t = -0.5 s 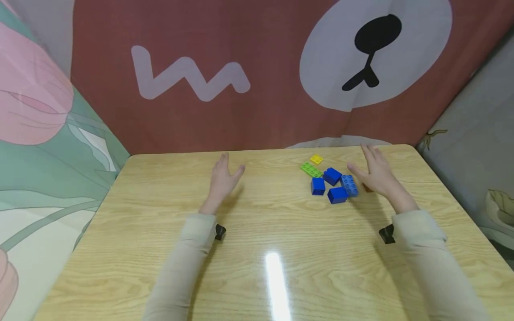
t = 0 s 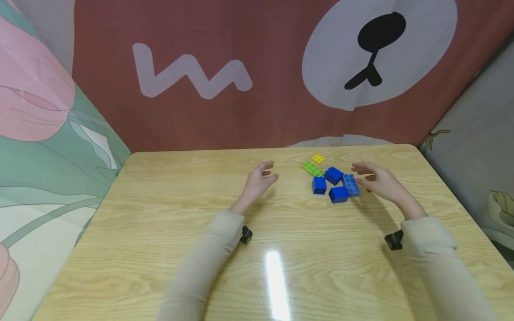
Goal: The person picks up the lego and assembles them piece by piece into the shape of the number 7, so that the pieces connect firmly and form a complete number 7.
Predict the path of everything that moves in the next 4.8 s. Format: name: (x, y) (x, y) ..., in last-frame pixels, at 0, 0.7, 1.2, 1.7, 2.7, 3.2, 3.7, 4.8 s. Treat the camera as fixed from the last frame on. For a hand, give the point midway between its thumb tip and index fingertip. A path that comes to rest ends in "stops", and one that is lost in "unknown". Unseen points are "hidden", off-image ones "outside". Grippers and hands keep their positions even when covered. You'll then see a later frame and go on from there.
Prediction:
blue square lego brick: (319, 185) (319, 185) (319, 185) (319, 185) (317, 190) (301, 191) (289, 189) (282, 191)
blue square lego brick: (339, 194) (339, 194) (338, 194) (346, 180) (348, 166) (341, 164) (323, 166) (291, 175)
left hand: (278, 169) (303, 177) (313, 180) (319, 177) (321, 188) (304, 190) (291, 189) (280, 174)
right hand: (356, 171) (347, 191) (345, 192) (351, 179) (354, 166) (346, 163) (327, 163) (295, 172)

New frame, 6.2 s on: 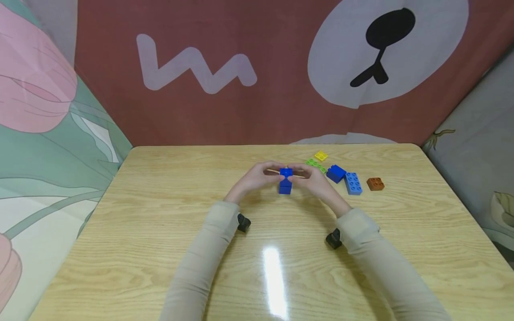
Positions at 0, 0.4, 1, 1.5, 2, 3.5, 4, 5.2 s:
blue square lego brick: (336, 174) (336, 174) (336, 174) (336, 174) (336, 174) (336, 173) (333, 173) (304, 161)
right hand: (290, 172) (291, 172) (291, 173) (292, 173) (292, 173) (336, 167) (335, 169) (310, 160)

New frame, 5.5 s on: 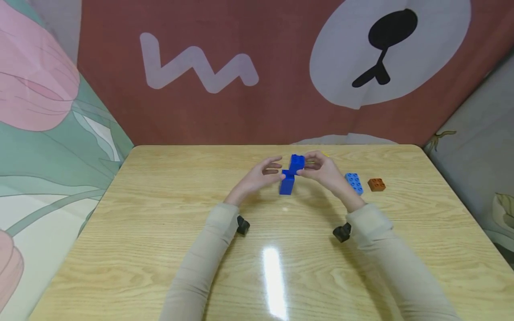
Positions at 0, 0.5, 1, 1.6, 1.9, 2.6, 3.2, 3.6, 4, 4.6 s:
right hand: (303, 164) (296, 167) (294, 164) (296, 165) (295, 165) (295, 166) (295, 167) (295, 166) (305, 157) (324, 162)

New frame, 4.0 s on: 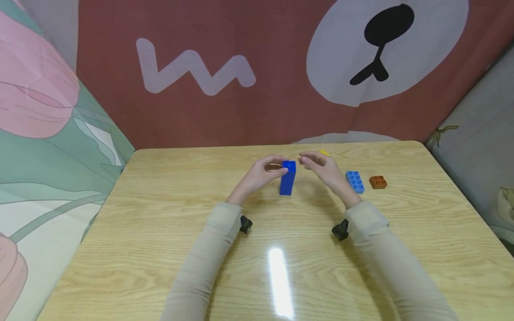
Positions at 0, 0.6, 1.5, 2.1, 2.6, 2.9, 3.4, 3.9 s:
lime green lego plate: hidden (316, 167) (317, 166) (316, 166) (318, 166) (320, 164) (319, 154) (302, 144)
right hand: (304, 156) (324, 161) (324, 167) (325, 169) (326, 169) (327, 167) (328, 157) (311, 148)

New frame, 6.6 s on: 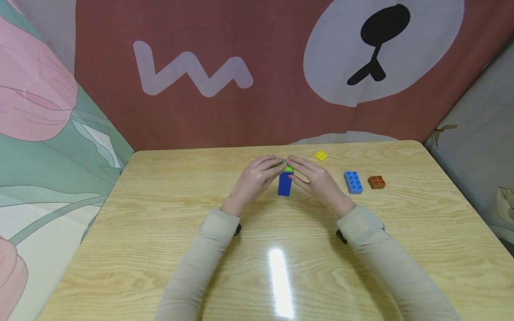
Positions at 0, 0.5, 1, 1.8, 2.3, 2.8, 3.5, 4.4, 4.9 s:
blue square lego brick: (284, 191) (284, 191) (284, 191) (284, 191) (290, 188) (292, 187) (298, 184) (337, 157) (338, 159)
blue square lego brick: (284, 183) (284, 183) (284, 183) (284, 183) (291, 180) (294, 178) (300, 176) (341, 150) (342, 151)
blue square lego brick: (285, 176) (285, 176) (285, 176) (285, 176) (292, 172) (294, 171) (302, 168) (345, 142) (345, 141)
lime green lego plate: (287, 167) (287, 167) (287, 167) (288, 165) (289, 161) (291, 159) (298, 157) (345, 132) (345, 130)
left hand: (285, 170) (284, 169) (285, 169) (285, 169) (288, 161) (285, 158) (289, 155) (288, 157) (295, 158)
right hand: (290, 170) (290, 169) (290, 169) (291, 166) (297, 164) (300, 162) (308, 159) (355, 132) (355, 130)

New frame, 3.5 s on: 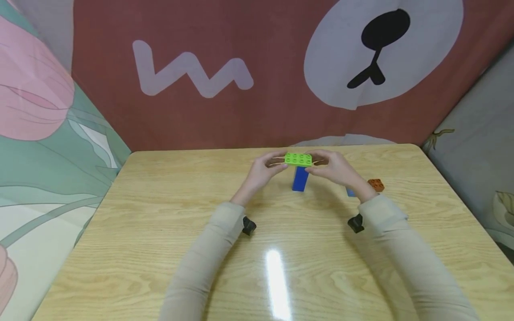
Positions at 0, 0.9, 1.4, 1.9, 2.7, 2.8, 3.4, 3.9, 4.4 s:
blue square lego brick: (298, 186) (336, 160) (338, 161) (339, 162) stops
blue square lego brick: (300, 178) (340, 153) (342, 153) (343, 154) stops
blue square lego brick: (302, 170) (344, 145) (345, 144) (346, 146) stops
lime green lego plate: (298, 160) (344, 134) (345, 132) (346, 134) stops
small yellow lego plate: (320, 158) (320, 158) (320, 158) (320, 158) (320, 158) (320, 158) (324, 158) (323, 161) (318, 172)
left hand: (289, 158) (288, 159) (295, 160) (303, 161) (319, 159) (321, 160) (328, 162) (326, 167) (317, 175)
right hand: (308, 161) (354, 135) (355, 133) (355, 133) (356, 135) (356, 134) (356, 136) stops

